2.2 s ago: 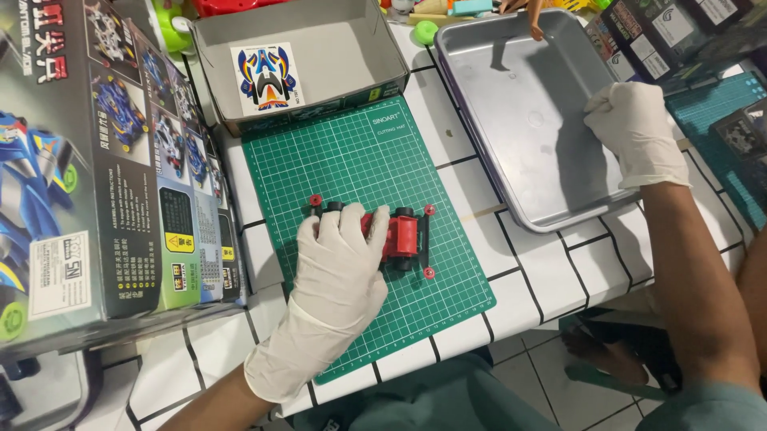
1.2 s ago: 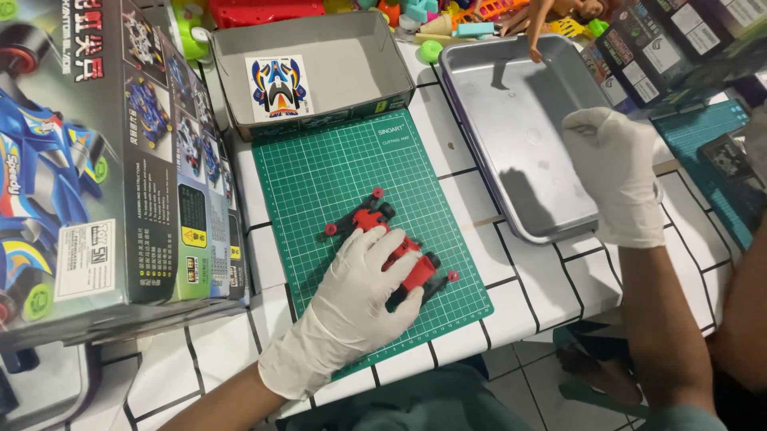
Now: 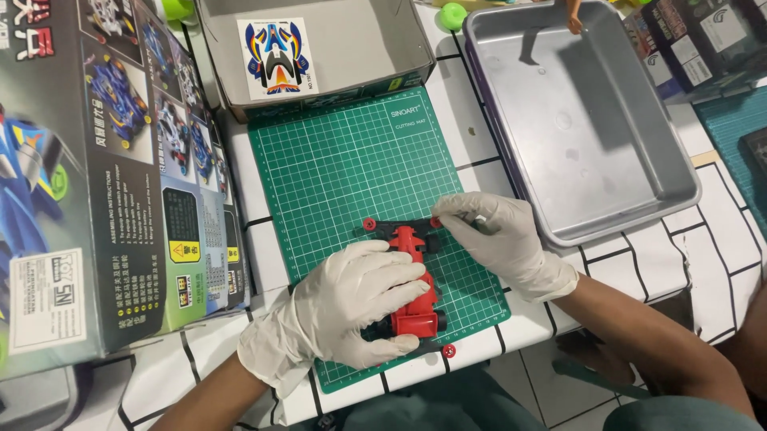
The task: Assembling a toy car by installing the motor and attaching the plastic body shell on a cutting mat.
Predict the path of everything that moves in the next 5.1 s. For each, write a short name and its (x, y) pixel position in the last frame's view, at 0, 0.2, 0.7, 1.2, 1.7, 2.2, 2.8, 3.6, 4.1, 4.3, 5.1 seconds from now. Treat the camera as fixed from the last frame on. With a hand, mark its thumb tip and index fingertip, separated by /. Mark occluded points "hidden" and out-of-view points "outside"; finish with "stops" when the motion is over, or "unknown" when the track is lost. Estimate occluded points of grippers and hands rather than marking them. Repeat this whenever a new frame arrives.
left hand: (421, 340)/(424, 287) (419, 336)/(423, 287) (419, 340)/(423, 287) (418, 338)/(422, 288) (419, 339)/(424, 287) (415, 338)/(421, 291) (417, 340)/(421, 289) (419, 341)/(418, 294) (419, 339)/(422, 298) (418, 340)/(424, 299) (448, 288)/(397, 285)
right hand: (440, 216)/(440, 207) (442, 215)/(443, 206) (439, 221)/(439, 214) (441, 222)/(438, 209) (441, 225)/(435, 202) (442, 221)/(437, 204) (437, 224)/(433, 206) (441, 223)/(431, 214) (440, 224)/(434, 221) (441, 223)/(436, 220) (606, 104)/(581, 106)

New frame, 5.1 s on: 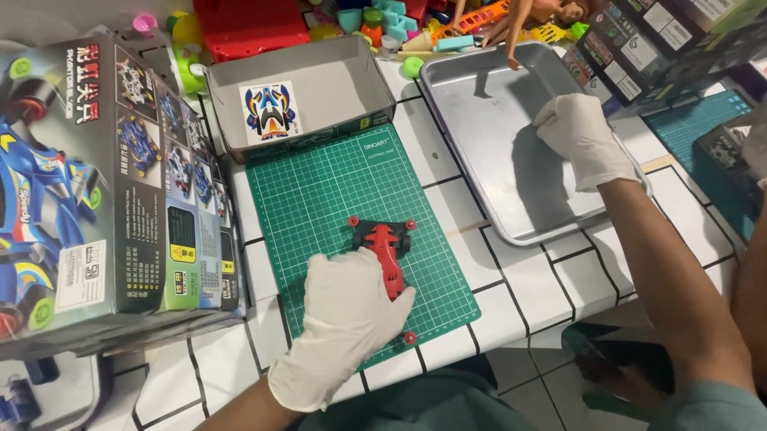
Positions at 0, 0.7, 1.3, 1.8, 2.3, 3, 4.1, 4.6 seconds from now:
red toy car with black chassis: (381, 278) (356, 294) stops
left hand: (416, 290)/(370, 290) (353, 328)/(367, 281) (345, 316)/(350, 296) (351, 317)/(353, 295) (352, 320)/(349, 297) (357, 322)/(352, 294) stops
right hand: (555, 123)/(536, 127) (402, 248)/(398, 242) (405, 251)/(406, 248) (405, 253)/(409, 253) (406, 252)/(403, 257) (402, 256)/(390, 245) (403, 256)/(380, 237) (401, 259)/(378, 234)

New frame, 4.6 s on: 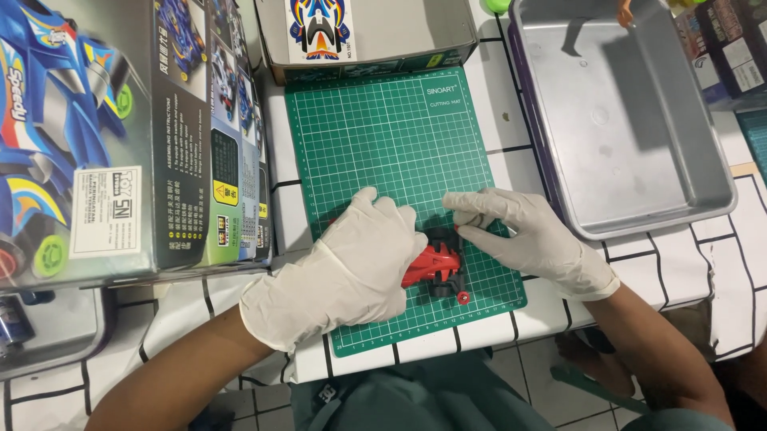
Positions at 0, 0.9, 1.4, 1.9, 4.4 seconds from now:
red toy car with black chassis: (403, 263) (402, 263) (402, 262) (402, 261) (425, 234)
left hand: (398, 292)/(393, 257) (395, 290)/(394, 256) (398, 297)/(397, 254) (386, 288)/(409, 245) outside
right hand: (460, 230)/(446, 200) (463, 227)/(442, 196) (467, 225)/(444, 200) (470, 234)/(443, 189) (522, 173)/(505, 160)

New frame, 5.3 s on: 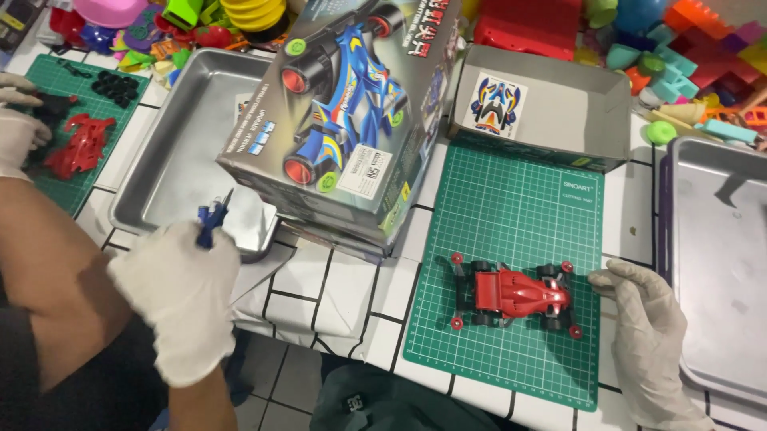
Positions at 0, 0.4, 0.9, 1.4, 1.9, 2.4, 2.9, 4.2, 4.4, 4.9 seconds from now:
red toy car with black chassis: (513, 295) (513, 295) (511, 285) (506, 282) (492, 282) (492, 285) (496, 282) (491, 293) (496, 298) (508, 318)
small blue screwdriver: (212, 224) (504, 351) (660, 299) (627, 292) (608, 294) (610, 300) (603, 307) (606, 276) (641, 276) (617, 268)
left hand: (210, 235)/(202, 240) (492, 371)/(475, 351) (560, 323)/(569, 260) (531, 298)/(550, 274) (516, 292)/(535, 274) (516, 293)/(531, 273) (522, 294)/(535, 271) (508, 311)/(516, 290) (503, 331)/(503, 270) (503, 318)/(533, 333)
right hand: (621, 282)/(613, 264) (627, 332)/(645, 317) (632, 305)/(686, 271) (610, 303)/(662, 263) (598, 313)/(623, 271) (573, 315)/(639, 283) (579, 315)/(592, 297) (598, 287)/(635, 256) (625, 280)/(682, 254) (608, 276)/(658, 245)

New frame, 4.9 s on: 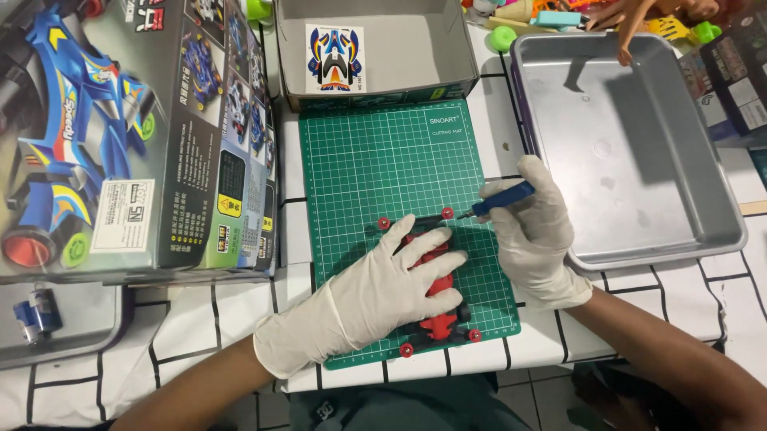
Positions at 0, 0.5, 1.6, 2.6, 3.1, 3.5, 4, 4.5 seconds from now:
red toy car with black chassis: (428, 281) (422, 275) (419, 273) (410, 272) (411, 273) (416, 274) (427, 281) (427, 281)
small blue screwdriver: (500, 200) (479, 185) (459, 182) (388, 182) (381, 180) (381, 182) (373, 232) (117, 353)
left hand: (420, 288)/(448, 293) (431, 297)/(424, 280) (424, 285)/(418, 278) (417, 272)/(411, 271) (418, 275)/(410, 274) (424, 285)/(408, 281) (403, 237)/(395, 213) (123, 338)/(119, 323)
right hand: (496, 210)/(528, 164) (476, 194)/(506, 151) (455, 186)/(459, 158) (394, 189)/(396, 142) (372, 193)/(372, 143) (385, 165)/(386, 154) (393, 248)/(403, 251) (462, 216)/(459, 212)

